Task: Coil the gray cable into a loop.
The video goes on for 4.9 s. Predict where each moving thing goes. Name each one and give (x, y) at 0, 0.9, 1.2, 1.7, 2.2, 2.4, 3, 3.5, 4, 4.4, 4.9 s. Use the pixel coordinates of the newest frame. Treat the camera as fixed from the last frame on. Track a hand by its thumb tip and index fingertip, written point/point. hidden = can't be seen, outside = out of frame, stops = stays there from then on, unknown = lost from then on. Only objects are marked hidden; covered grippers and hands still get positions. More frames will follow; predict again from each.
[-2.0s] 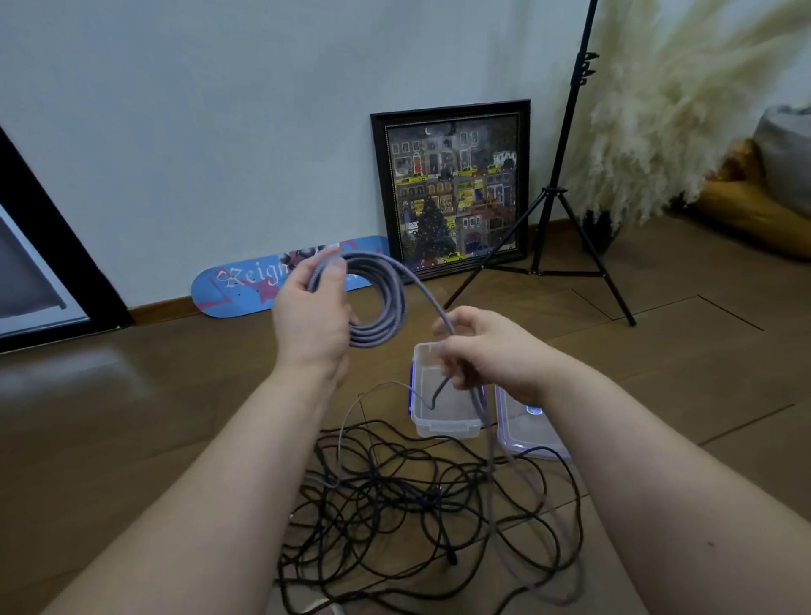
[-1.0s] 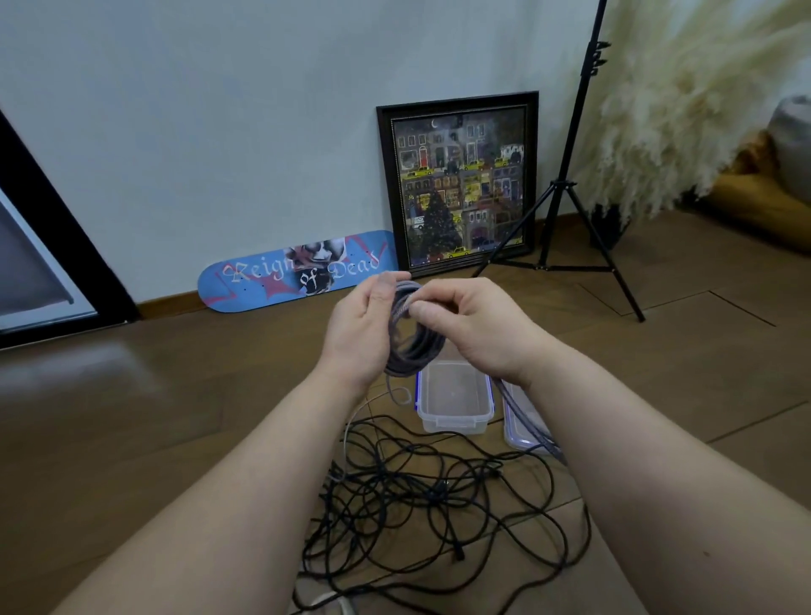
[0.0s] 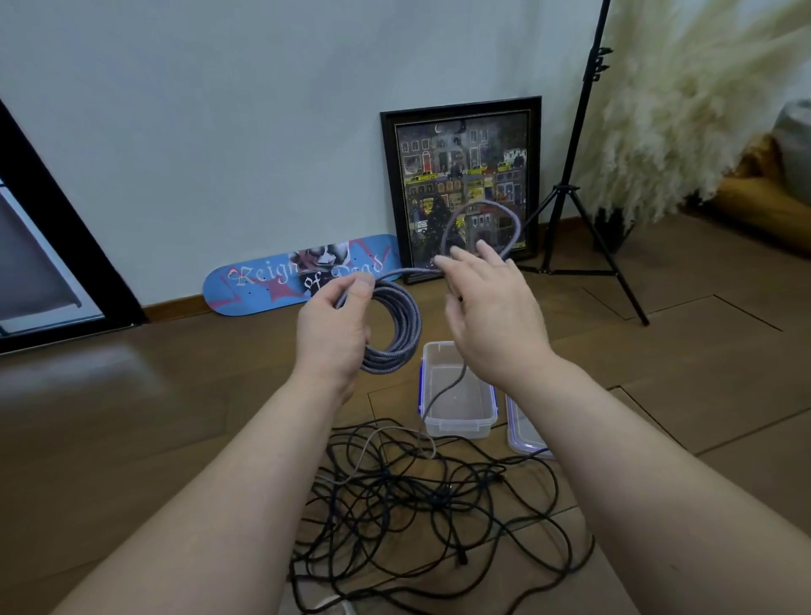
gray braided cable: (384, 325) (311, 304) (309, 314) (408, 333) (411, 327) (408, 317) (420, 315) (429, 321) (417, 309) (426, 320) (425, 314)
left hand: (364, 273)/(370, 277) (271, 264)/(273, 263) (271, 272)/(271, 272) (379, 284)/(400, 287) (387, 273)/(398, 279) (386, 263)/(392, 266) (408, 257)/(411, 260) (434, 261)/(415, 262) (397, 253)/(402, 275) (418, 262)/(422, 277) (418, 270)/(421, 257)
right hand: (452, 293)/(438, 260) (452, 315)/(447, 308) (424, 321)/(416, 320) (392, 304)/(420, 303) (435, 287)/(429, 281) (438, 279)/(420, 258) (448, 266)/(433, 249) (453, 262)/(431, 265) (454, 270)/(439, 289) (445, 267)/(427, 273) (452, 260)/(431, 288)

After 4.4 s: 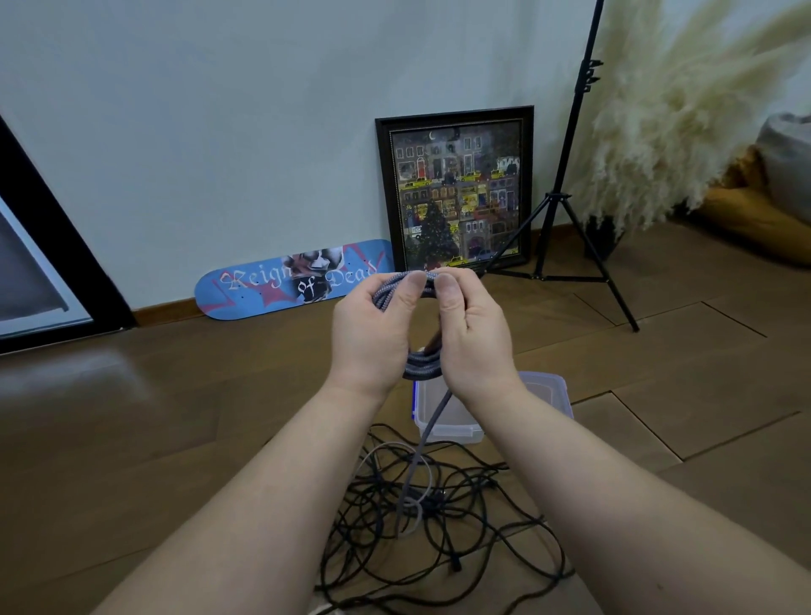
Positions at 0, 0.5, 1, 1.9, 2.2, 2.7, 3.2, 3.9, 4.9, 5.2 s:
gray braided cable: (422, 326) (421, 320) (422, 318) (331, 300) (313, 316) (413, 332) (418, 343) (405, 326) (407, 328) (417, 321)
left hand: (415, 269)/(419, 284) (415, 277)/(418, 264) (409, 271)/(419, 269) (298, 254)/(299, 262) (289, 272)/(282, 274) (388, 287)/(400, 286) (389, 279)/(416, 298) (385, 270)/(400, 288) (397, 276)/(407, 293) (388, 268)/(401, 290)
right hand: (441, 273)/(423, 280) (449, 267)/(428, 295) (455, 266)/(435, 307) (452, 365)/(442, 342) (449, 357)/(433, 364) (389, 315)/(418, 310) (419, 293)/(427, 298) (384, 387)/(410, 261) (380, 388)/(402, 263) (431, 321)/(430, 278)

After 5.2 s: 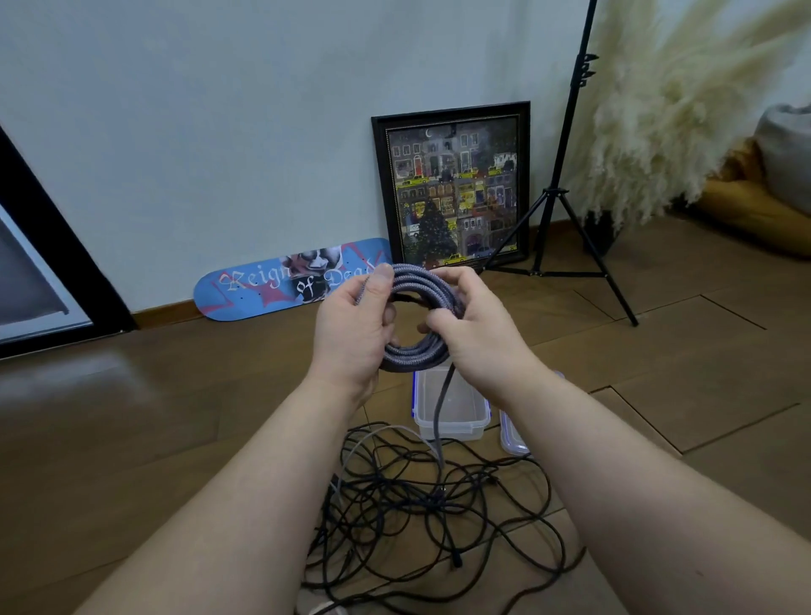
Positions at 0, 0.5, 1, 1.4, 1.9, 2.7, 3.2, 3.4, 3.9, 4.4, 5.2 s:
gray braided cable: (413, 318) (417, 327) (415, 336) (418, 334) (418, 315) (383, 299) (342, 312) (382, 327) (414, 339) (424, 338) (403, 320)
left hand: (383, 266)/(396, 288) (420, 310)/(415, 308) (419, 325)/(418, 320) (425, 321)/(426, 314) (399, 273)/(408, 290) (355, 258)/(366, 283) (320, 272)/(324, 304) (374, 287)/(375, 309) (390, 287)/(408, 311) (398, 278)/(412, 312) (369, 275)/(393, 300)
right hand: (427, 318)/(425, 275) (442, 315)/(425, 283) (440, 322)/(419, 294) (443, 319)/(423, 290) (432, 308)/(424, 276) (423, 313)/(416, 303) (407, 373)/(389, 380) (391, 358)/(366, 363) (388, 324)/(419, 315) (411, 290)/(439, 299) (374, 365)/(409, 262)

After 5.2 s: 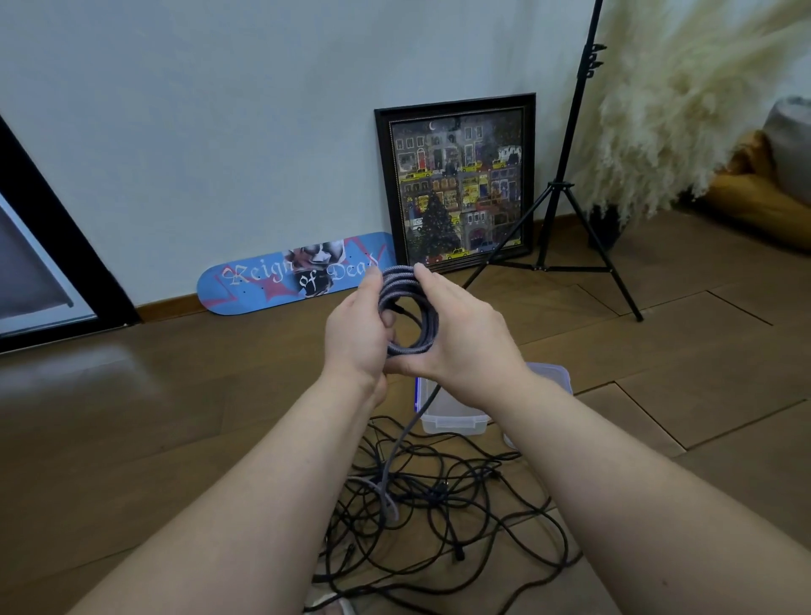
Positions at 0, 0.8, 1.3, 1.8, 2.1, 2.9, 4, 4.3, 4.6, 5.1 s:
gray braided cable: (407, 313) (414, 325) (421, 323) (410, 328) (406, 323) (316, 304) (345, 321) (407, 331) (420, 339) (425, 331)
left hand: (373, 268)/(397, 293) (397, 267)/(413, 297) (406, 263)/(420, 295) (389, 265)/(409, 305) (385, 255)/(395, 304) (245, 262)/(276, 305) (306, 264)/(319, 313) (380, 271)/(394, 299) (394, 278)/(410, 311) (393, 270)/(405, 301)
right hand: (378, 359)/(413, 255) (392, 376)/(415, 266) (407, 376)/(420, 264) (394, 385)/(407, 265) (390, 376)/(407, 261) (479, 332)/(483, 329) (376, 358)/(375, 370) (396, 299)/(411, 305) (396, 303)/(439, 307) (439, 279)/(421, 287)

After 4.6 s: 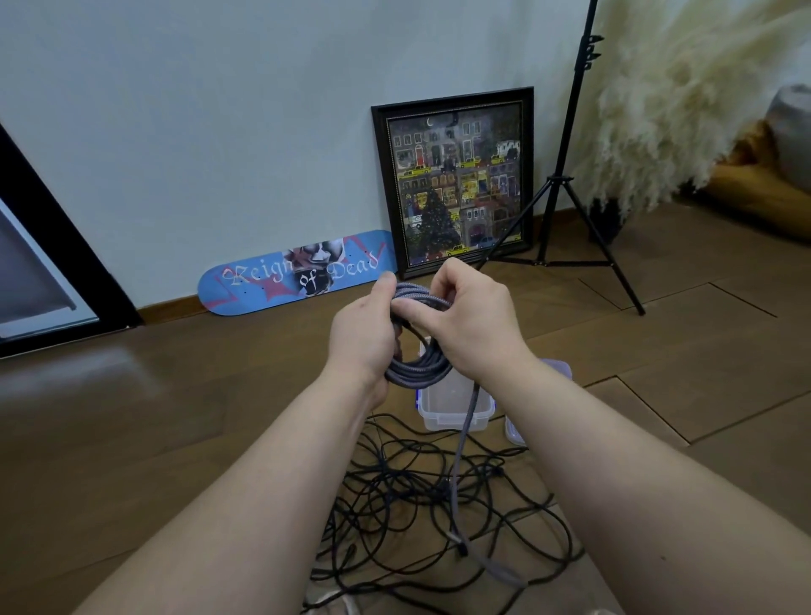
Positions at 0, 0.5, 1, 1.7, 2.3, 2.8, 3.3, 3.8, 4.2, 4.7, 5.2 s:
gray braided cable: (416, 336) (421, 328) (423, 327) (353, 312) (386, 330) (422, 355) (423, 318) (388, 319) (370, 315) (376, 319) (369, 316)
left hand: (389, 275)/(406, 308) (388, 267)/(400, 298) (409, 267)/(415, 301) (322, 262)/(327, 299) (380, 276)/(390, 298) (396, 273)/(424, 324) (391, 264)/(419, 294) (365, 255)/(373, 295) (341, 256)/(347, 298) (345, 259)/(361, 294) (334, 255)/(351, 294)
right hand: (391, 301)/(434, 304) (435, 275)/(417, 284) (430, 267)/(420, 290) (453, 345)/(441, 322) (390, 333)/(383, 333) (382, 346)/(402, 305) (411, 276)/(435, 285) (426, 321)/(429, 293) (432, 370)/(436, 374) (464, 268)/(448, 266) (472, 280)/(472, 314)

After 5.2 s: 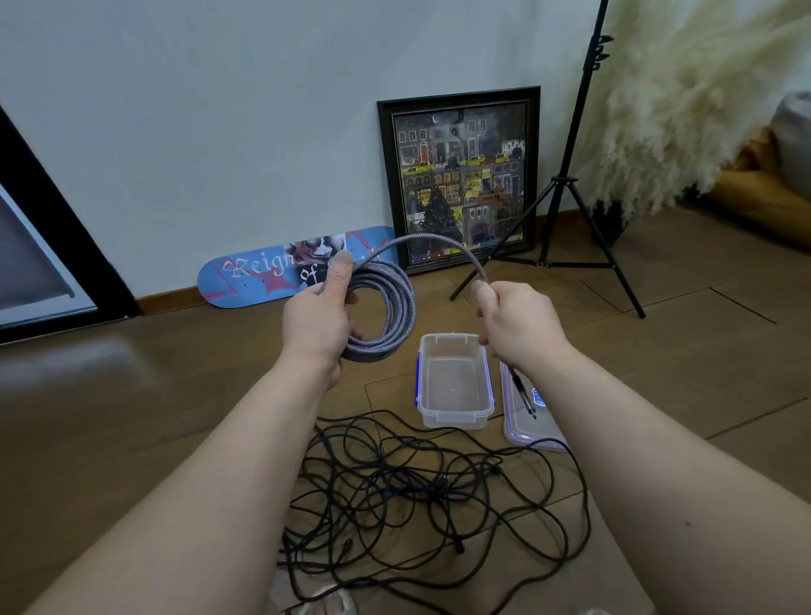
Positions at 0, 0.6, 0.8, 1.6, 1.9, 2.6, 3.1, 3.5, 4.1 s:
gray braided cable: (374, 311) (425, 341) (427, 340) (422, 343) (431, 338) (436, 346) (418, 329) (388, 317) (379, 333)
left hand: (341, 249)/(357, 288) (413, 273)/(406, 322) (416, 269)/(412, 323) (412, 278)/(405, 325) (425, 275)/(413, 316) (453, 307)/(421, 322) (413, 278)/(405, 306) (376, 265)/(375, 303) (383, 287)/(363, 317)
right hand: (479, 277)/(477, 311) (458, 266)/(449, 273) (443, 288)/(435, 303) (478, 261)/(465, 256) (462, 266)/(450, 278) (434, 279)/(425, 297) (424, 296)/(415, 293) (400, 335)/(410, 352) (474, 275)/(483, 245)

